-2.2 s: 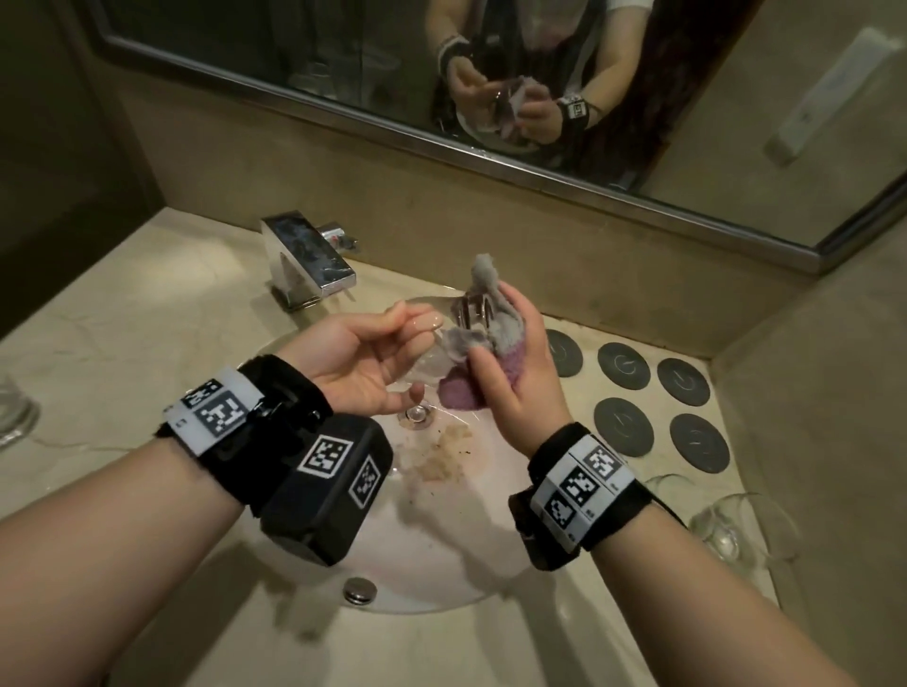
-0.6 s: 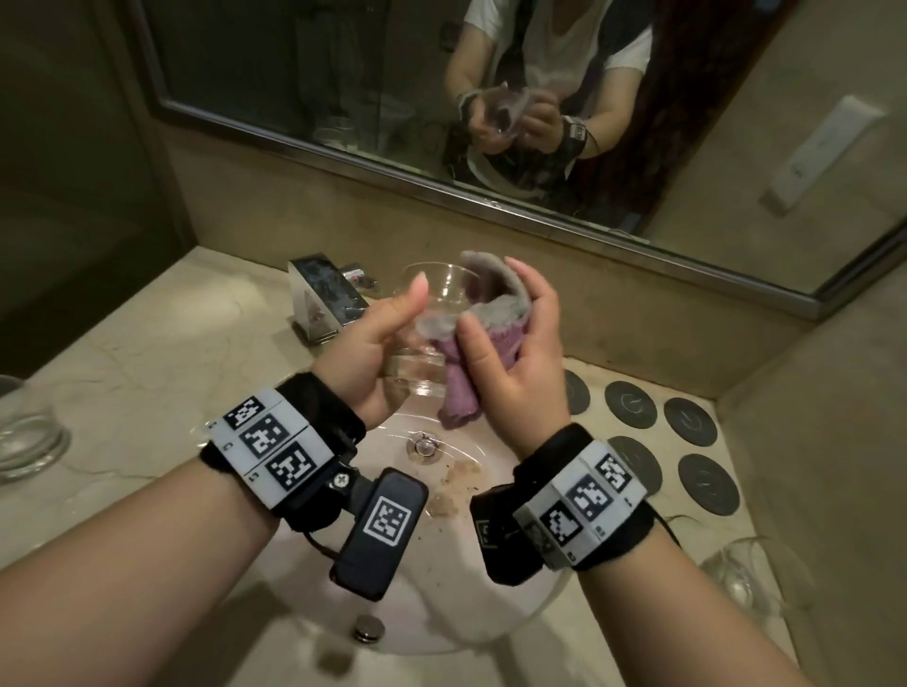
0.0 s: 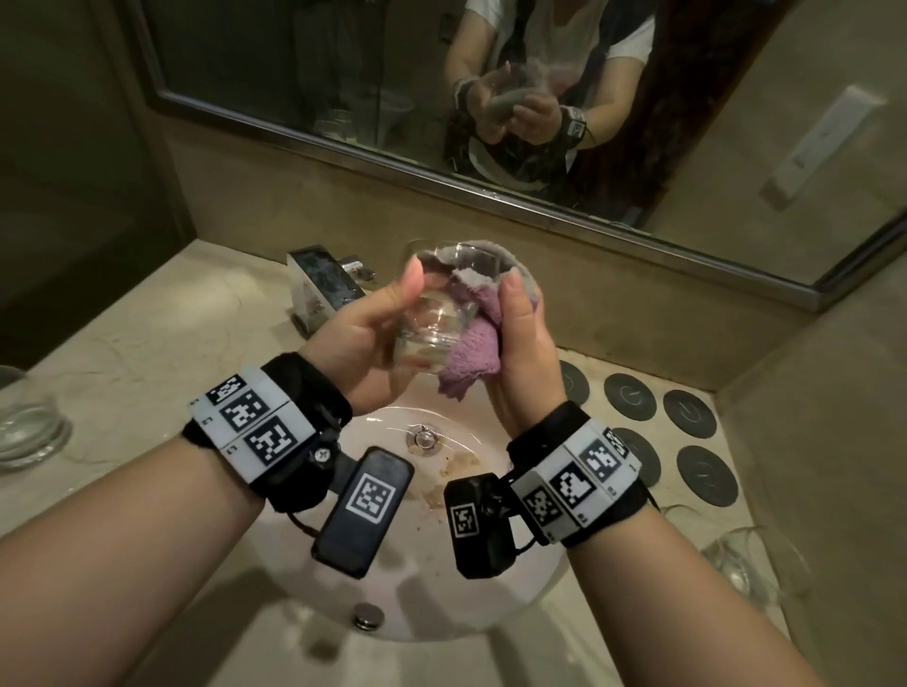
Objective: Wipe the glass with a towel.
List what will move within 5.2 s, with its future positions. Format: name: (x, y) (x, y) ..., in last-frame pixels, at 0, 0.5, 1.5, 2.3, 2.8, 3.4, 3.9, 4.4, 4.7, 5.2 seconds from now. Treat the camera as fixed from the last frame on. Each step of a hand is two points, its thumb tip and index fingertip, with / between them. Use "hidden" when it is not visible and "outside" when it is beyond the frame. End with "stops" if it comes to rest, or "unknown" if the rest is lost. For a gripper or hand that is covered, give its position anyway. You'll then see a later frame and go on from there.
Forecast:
purple and grey towel: (482, 329) (462, 325) (510, 305) (500, 312) (478, 309) (542, 285) (479, 290) (470, 283) (473, 274) (468, 289)
clear drinking glass: (444, 305) (435, 297) (458, 281) (451, 268) (461, 255) (477, 264) (452, 261) (436, 234) (435, 226) (430, 247)
left hand: (422, 263)/(472, 285) (445, 237)/(446, 264) (457, 241)/(486, 285) (457, 219)/(490, 245) (451, 185)/(465, 239) (453, 194)/(485, 246) (478, 225)/(459, 245) (406, 178)/(432, 222) (373, 179)/(448, 216) (456, 226)/(458, 255)
right hand: (487, 265)/(478, 264) (443, 295)/(466, 233) (500, 257)/(473, 268) (469, 271)/(457, 226) (519, 250)/(508, 228) (506, 254)/(517, 227) (508, 229)/(512, 184) (502, 221)/(497, 186) (508, 217)/(506, 177) (508, 224)/(457, 267)

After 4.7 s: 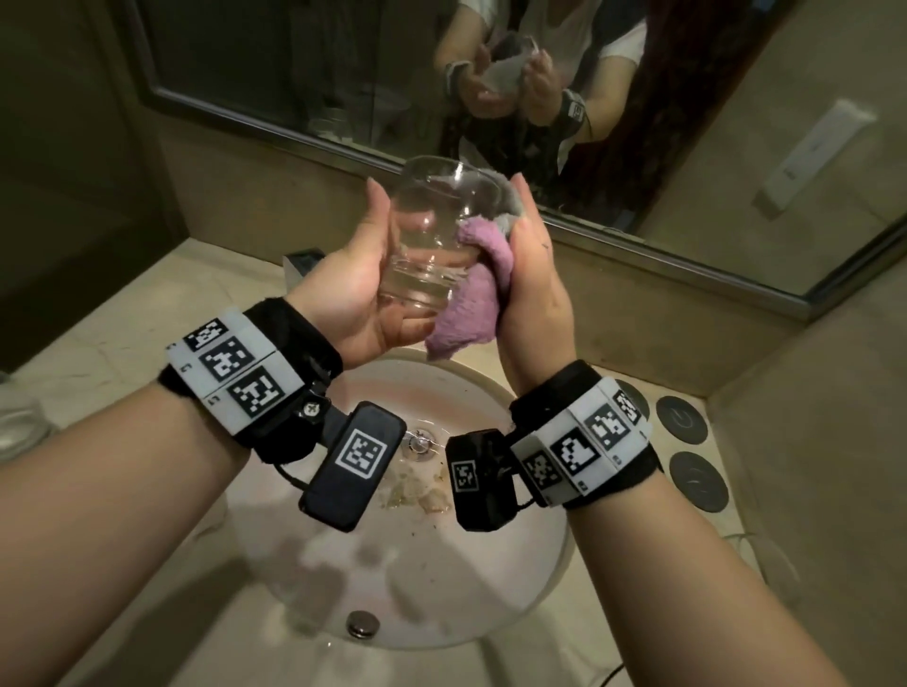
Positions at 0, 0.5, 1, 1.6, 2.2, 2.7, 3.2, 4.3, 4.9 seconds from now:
purple and grey towel: (475, 283) (470, 299) (512, 321) (414, 293) (366, 289) (414, 289) (450, 282) (456, 284) (464, 273)
clear drinking glass: (437, 234) (432, 256) (414, 284) (382, 310) (376, 291) (409, 290) (432, 282) (445, 286) (451, 275)
left hand: (375, 186)/(449, 224) (460, 237)/(459, 263) (420, 266)/(407, 270) (351, 249)/(402, 312) (352, 228)/(397, 282) (394, 231)/(403, 273) (441, 268)/(414, 249) (430, 230)/(429, 295) (433, 224)/(432, 276)
right hand: (512, 227)/(509, 186) (511, 235)/(459, 277) (569, 243)/(526, 278) (422, 292)/(445, 252) (368, 356)/(362, 276) (388, 336)/(412, 266) (413, 332)/(437, 276) (420, 335)/(449, 266) (422, 325)/(457, 255)

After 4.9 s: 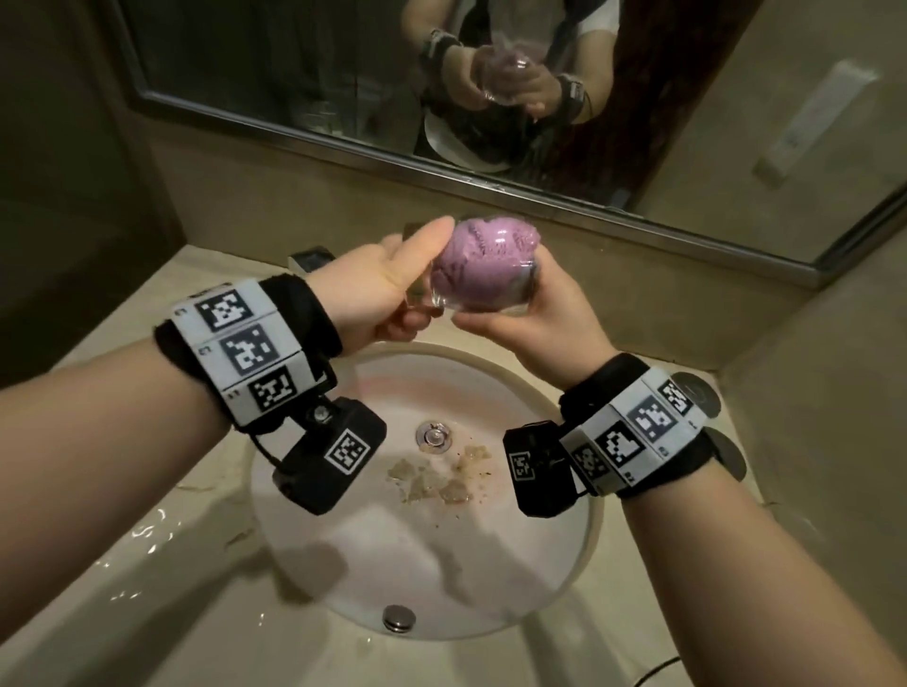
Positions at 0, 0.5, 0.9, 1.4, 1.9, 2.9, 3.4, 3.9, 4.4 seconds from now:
purple and grey towel: (486, 262) (492, 267) (504, 274) (505, 263) (486, 271) (515, 252) (528, 253) (529, 258) (525, 271)
clear drinking glass: (472, 265) (473, 270) (481, 274) (484, 265) (470, 274) (495, 254) (503, 254) (506, 257) (504, 274)
left hand: (453, 214)/(451, 268) (445, 196)/(466, 287) (486, 312)/(467, 230) (481, 259)/(456, 223) (454, 214)/(454, 283) (486, 249)/(468, 211) (491, 278)/(479, 202) (500, 259)/(477, 202) (498, 225)/(476, 263)
right hand: (447, 318)/(478, 244) (448, 312)/(481, 243) (464, 325)/(477, 264) (464, 312)/(487, 247) (445, 321)/(474, 253) (473, 310)/(501, 235) (480, 313)/(507, 241) (485, 308)/(504, 246) (481, 325)/(513, 253)

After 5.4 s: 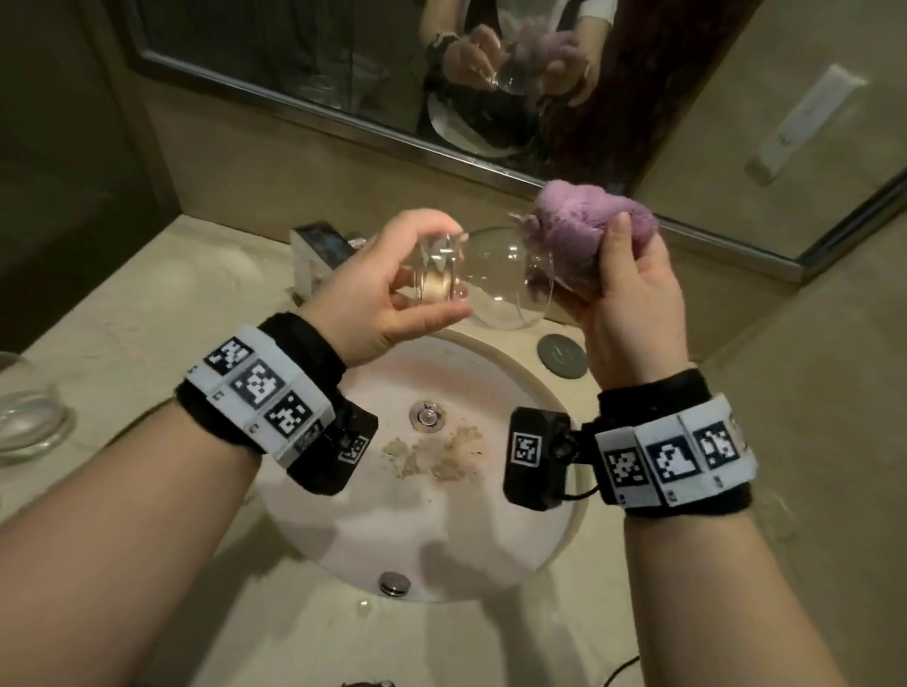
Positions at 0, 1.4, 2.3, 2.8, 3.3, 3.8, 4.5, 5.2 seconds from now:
purple and grey towel: (585, 229) (480, 290) (432, 277) (451, 240) (486, 242) (485, 247) (568, 235) (577, 251)
clear drinking glass: (485, 275) (406, 307) (406, 278) (421, 242) (453, 239) (457, 247) (423, 254) (428, 220)
left hand: (477, 302)/(471, 229) (369, 274)/(392, 298) (397, 251)/(385, 233) (349, 170)/(438, 258) (444, 255)/(430, 188) (454, 222)/(425, 196) (414, 286)/(384, 215) (418, 216)/(396, 233)
right hand: (613, 221)/(596, 208) (476, 309)/(480, 255) (418, 331)/(429, 306) (431, 285)/(430, 220) (450, 290)/(453, 258) (463, 300)/(462, 261) (598, 210)/(560, 215) (619, 231)/(589, 224)

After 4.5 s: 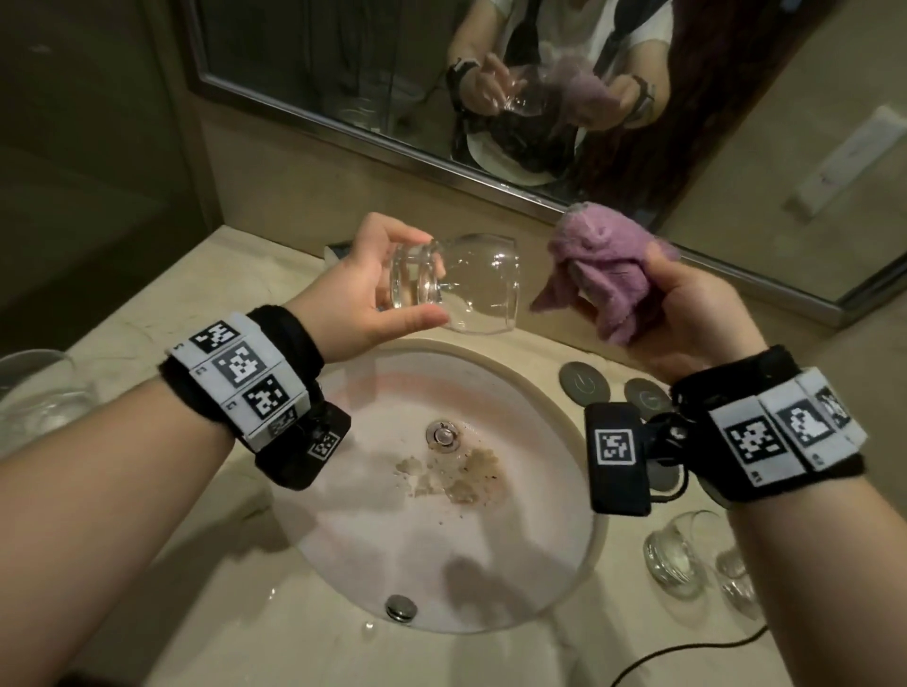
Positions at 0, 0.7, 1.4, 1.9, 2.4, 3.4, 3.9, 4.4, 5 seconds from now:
purple and grey towel: (601, 269) (609, 286) (557, 429) (782, 623) outside (861, 676) (894, 679) (709, 547) (325, 442)
clear drinking glass: (456, 282) (461, 247) (530, 325) (592, 460) (624, 572) (631, 588) (643, 588) (670, 603) (705, 623)
left hand: (445, 313)/(421, 241) (455, 246)/(431, 259) (602, 427)/(568, 301) (635, 584)/(643, 452) (698, 686)/(707, 559) outside/(708, 579) outside/(718, 583) (600, 590)/(595, 528) (0, 446)/outside
right hand: (634, 247)/(594, 249) (655, 269)/(623, 259) (599, 406)/(565, 386) (842, 648)/(818, 616) outside (891, 661)/(870, 650) outside/(903, 653) (763, 544)/(722, 520) (326, 419)/(318, 411)

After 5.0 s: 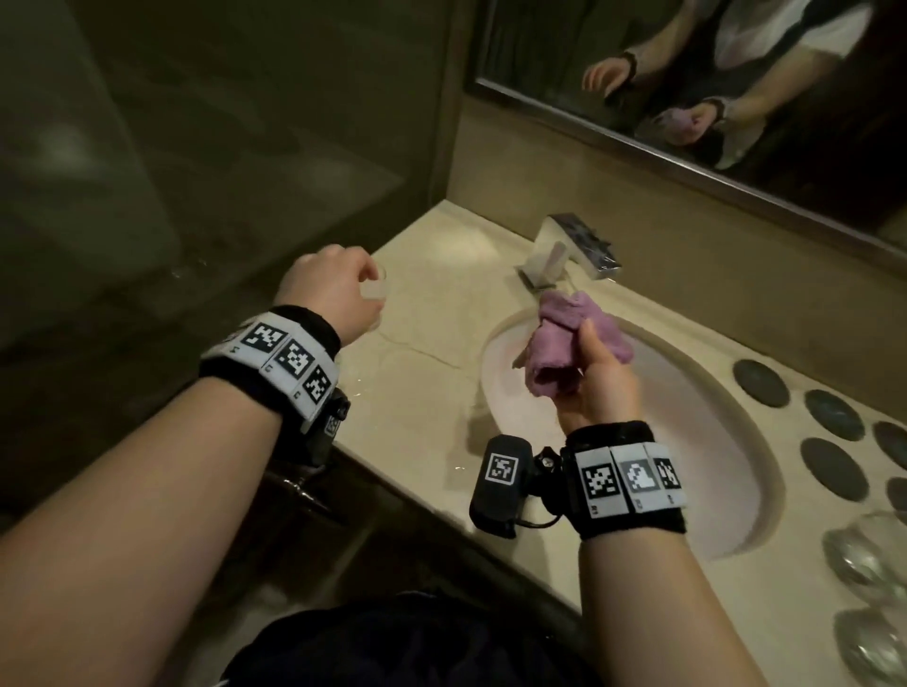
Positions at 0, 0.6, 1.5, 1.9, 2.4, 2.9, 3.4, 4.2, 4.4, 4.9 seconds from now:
purple and grey towel: (570, 340) (515, 335) (749, 395) (824, 382) (750, 285) (762, 301) (774, 295) (792, 277) (782, 277) (777, 277)
clear drinking glass: hidden (303, 315) (603, 343) (709, 321) (686, 317) (699, 297) (727, 288) (717, 290) (715, 289) (719, 279)
left hand: (380, 295)/(374, 272) (327, 338)/(322, 342) (596, 326)/(604, 327) (676, 315)/(684, 314) (668, 301)/(678, 303) (677, 282)/(691, 283) (722, 293)/(728, 291) (721, 217)/(710, 286) (730, 245)/(694, 262) (761, 226)/(703, 253)
right hand: (578, 321)/(566, 317) (519, 316)/(516, 319) (770, 371)/(744, 370) (859, 345)/(805, 355) (764, 271)/(749, 274) (766, 292)/(770, 252) (777, 275)/(778, 263) (774, 280)/(793, 248) (773, 268)/(784, 247) (781, 256)/(788, 244)

